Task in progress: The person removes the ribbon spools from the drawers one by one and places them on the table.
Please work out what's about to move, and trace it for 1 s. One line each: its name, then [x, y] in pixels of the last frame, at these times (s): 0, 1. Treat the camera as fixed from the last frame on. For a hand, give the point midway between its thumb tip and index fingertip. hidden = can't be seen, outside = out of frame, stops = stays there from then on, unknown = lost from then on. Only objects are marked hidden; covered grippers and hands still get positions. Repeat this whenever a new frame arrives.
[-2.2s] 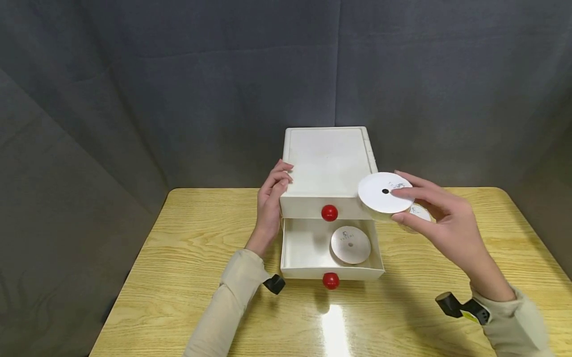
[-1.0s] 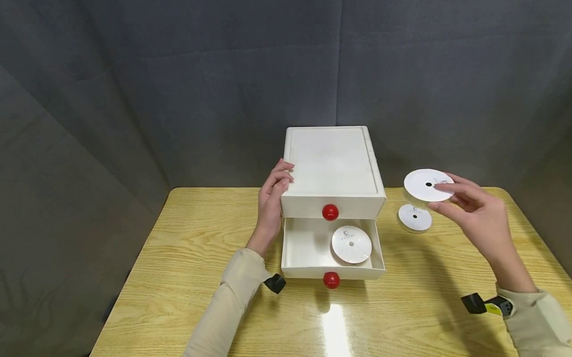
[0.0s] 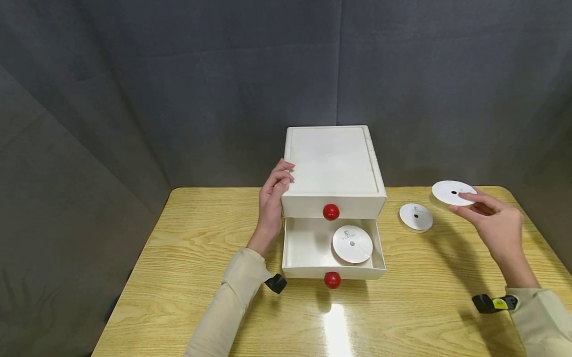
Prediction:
white spool of cream ribbon: [453, 195] [461, 210]
right hand: [448, 200] [452, 212]

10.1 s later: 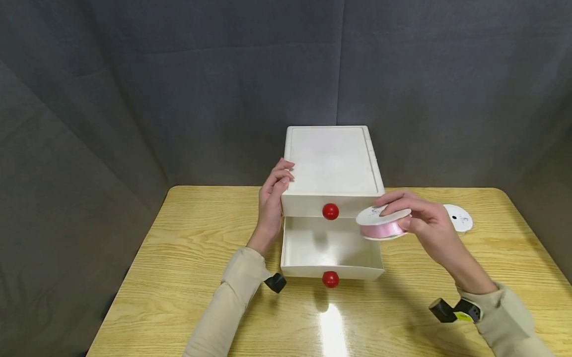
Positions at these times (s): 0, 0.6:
white spool of light pink ribbon: [383, 222] [405, 205]
right hand: [386, 217] [408, 203]

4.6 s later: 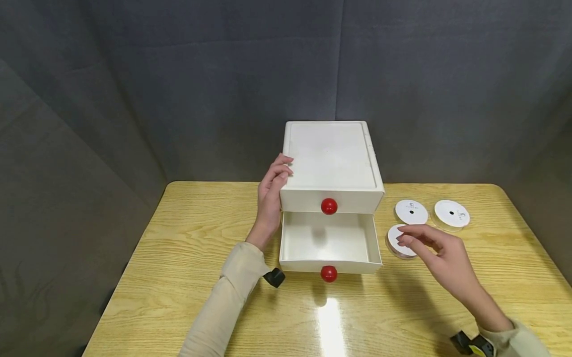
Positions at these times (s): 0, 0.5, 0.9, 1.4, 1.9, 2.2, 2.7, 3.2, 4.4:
white middle drawer with red knob: [329, 246] [329, 246] [329, 246] [329, 246] [329, 246] [330, 246] [330, 244] [327, 237] [326, 221]
right hand: [396, 232] [373, 255] [359, 267] [342, 277] [329, 275] [326, 272] [324, 268] [323, 255] [323, 225]

